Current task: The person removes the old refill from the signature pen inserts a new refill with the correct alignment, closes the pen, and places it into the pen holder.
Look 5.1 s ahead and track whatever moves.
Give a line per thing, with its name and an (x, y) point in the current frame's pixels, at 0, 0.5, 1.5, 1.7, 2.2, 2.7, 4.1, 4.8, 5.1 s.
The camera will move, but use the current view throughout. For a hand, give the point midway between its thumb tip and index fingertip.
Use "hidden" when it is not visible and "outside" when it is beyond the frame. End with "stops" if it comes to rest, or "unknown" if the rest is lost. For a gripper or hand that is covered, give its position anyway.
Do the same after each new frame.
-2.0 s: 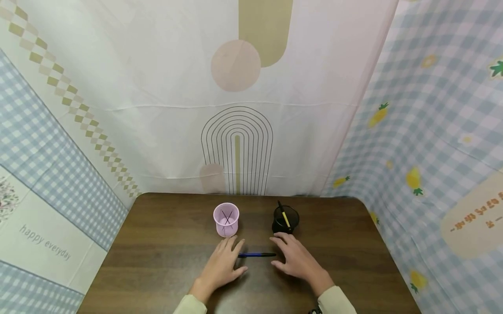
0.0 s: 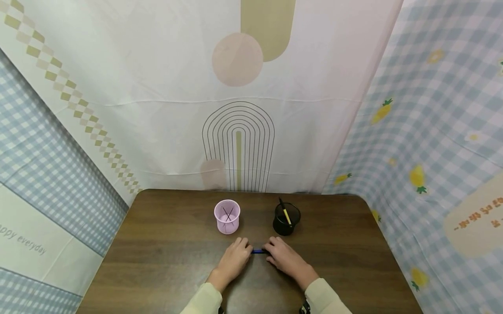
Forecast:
blue pen with black grip: (258, 251) (258, 252) (260, 243) (261, 238) (263, 228) (265, 215) (266, 208) stops
left hand: (252, 251) (251, 250) (252, 243) (253, 238) (254, 226) (257, 214) (257, 206) stops
right hand: (266, 253) (267, 252) (270, 242) (270, 238) (273, 229) (276, 217) (280, 208) stops

